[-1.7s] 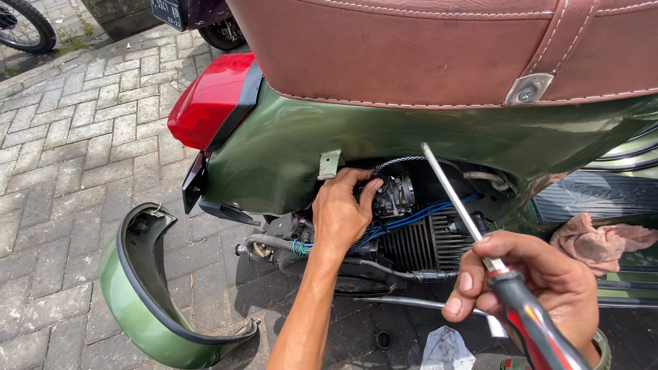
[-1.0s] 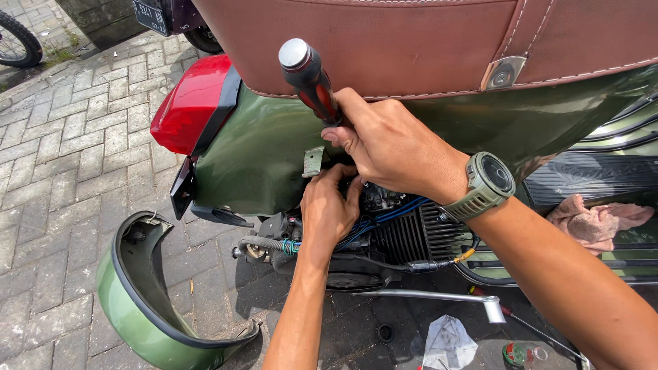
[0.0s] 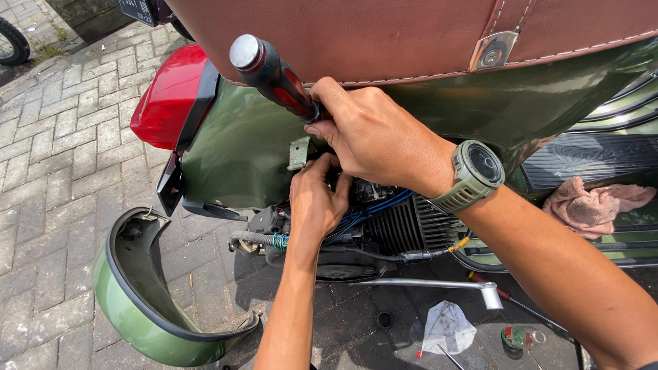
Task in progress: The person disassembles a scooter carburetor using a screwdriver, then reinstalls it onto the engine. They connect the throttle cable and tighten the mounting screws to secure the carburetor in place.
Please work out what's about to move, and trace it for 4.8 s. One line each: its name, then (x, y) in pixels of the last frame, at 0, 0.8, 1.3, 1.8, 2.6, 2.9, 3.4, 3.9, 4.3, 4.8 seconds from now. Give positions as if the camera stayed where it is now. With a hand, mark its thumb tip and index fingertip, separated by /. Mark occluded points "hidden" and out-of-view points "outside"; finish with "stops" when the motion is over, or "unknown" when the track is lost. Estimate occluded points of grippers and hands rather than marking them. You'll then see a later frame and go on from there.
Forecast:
red and black handled screwdriver: (300, 105) (304, 105) (294, 108) (298, 113) (281, 121) (290, 102) (279, 106) (282, 90) (274, 64) (260, 48)
left hand: (348, 171)/(341, 170) (348, 169)/(343, 162) (347, 167)/(342, 162) (348, 169)/(342, 168) (341, 174)/(338, 161) (349, 169)/(338, 169) (351, 179)/(345, 165) (371, 174)/(349, 155) stops
right hand: (315, 125)/(320, 108) (305, 136)/(317, 115) (299, 141)/(329, 132) (307, 133)/(322, 143) (293, 139)/(276, 101) (294, 124)/(280, 70) (272, 104)/(235, 43) (255, 103)/(211, 40) (259, 75)/(243, 18) (228, 46)/(182, 24)

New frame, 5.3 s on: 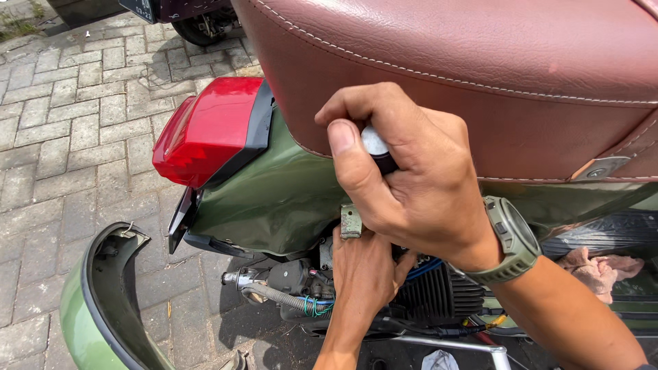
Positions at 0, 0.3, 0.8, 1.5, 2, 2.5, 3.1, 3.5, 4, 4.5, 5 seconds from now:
red and black handled screwdriver: (382, 159) (391, 166) (381, 163) (434, 166) (445, 166) (428, 174) (391, 228) (401, 235) (420, 254) (420, 247) (420, 246)
left hand: (415, 244)/(393, 228) (419, 237)/(393, 224) (416, 242)/(392, 232) (416, 252)/(390, 225) (411, 252)/(401, 238) (409, 252)/(398, 239) (400, 239)/(400, 233) (397, 240)/(398, 240) (397, 241)/(389, 250) (404, 240)/(407, 236) (400, 237)/(392, 246)
right hand: (344, 131)/(324, 120) (328, 147)/(302, 121) (344, 115)/(332, 113) (389, 106)/(366, 112) (401, 118)/(369, 94) (372, 141)/(346, 110) (328, 234)/(356, 169) (372, 223)/(362, 170) (377, 234)/(398, 196) (378, 238)/(403, 188) (361, 239)/(409, 186)

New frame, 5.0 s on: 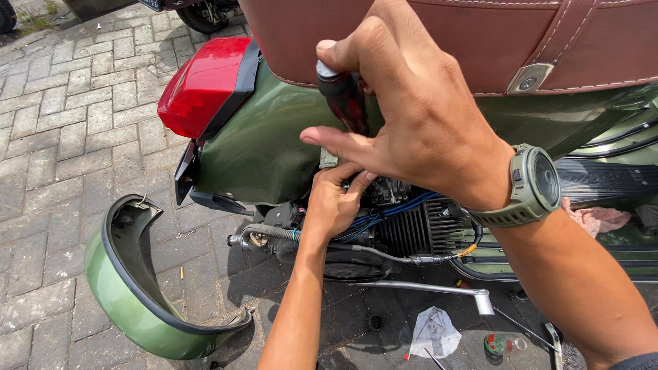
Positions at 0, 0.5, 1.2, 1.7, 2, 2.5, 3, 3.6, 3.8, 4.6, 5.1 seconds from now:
red and black handled screwdriver: (355, 121) (358, 106) (348, 115) (330, 86) (347, 88) (338, 101) (350, 86) (338, 92) (339, 98) (616, 187) outside
left hand: (372, 171)/(366, 182) (378, 170)/(385, 167) (378, 170)/(385, 171) (374, 169)/(373, 178) (377, 168)/(385, 171) (376, 169)/(385, 173) (361, 179)/(354, 193) (376, 170)/(385, 167) (383, 181)/(373, 159) (389, 177)/(372, 150) (390, 176)/(367, 149)
right hand: (314, 126)/(334, 57) (313, 117)/(350, 54) (303, 111)/(326, 60) (282, 71)/(271, 65) (300, 70)/(321, 96) (280, 86)/(305, 108) (297, 60)/(318, 86) (289, 70)/(308, 90) (291, 80)/(324, 103) outside/(611, 155) outside/(650, 225)

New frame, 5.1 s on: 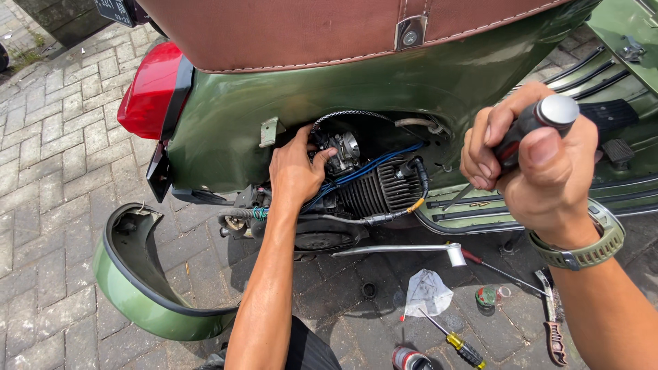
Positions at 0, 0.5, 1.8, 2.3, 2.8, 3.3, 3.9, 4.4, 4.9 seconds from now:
red and black handled screwdriver: (500, 159) (404, 302) (428, 309) stops
spark plug cable with black cap and yellow tape: (415, 206) (415, 206) (413, 204) (412, 206) (414, 208) (414, 207) (396, 272) (387, 276) (368, 279)
left hand: (333, 145)/(312, 124) (324, 164)/(305, 139) (324, 186)/(328, 181) (357, 185)/(354, 177) (342, 187)/(343, 175) (339, 181)/(343, 170) (354, 179)/(350, 174) (353, 172)/(352, 175) (365, 182)/(366, 170)
right hand: (522, 138)/(492, 142) (406, 310)/(401, 299) (429, 170)/(414, 168) (422, 179)/(415, 168) (420, 180)/(417, 167) (435, 184)/(424, 166) (421, 245)/(416, 231) (412, 253)/(407, 242) (394, 283)/(387, 266)

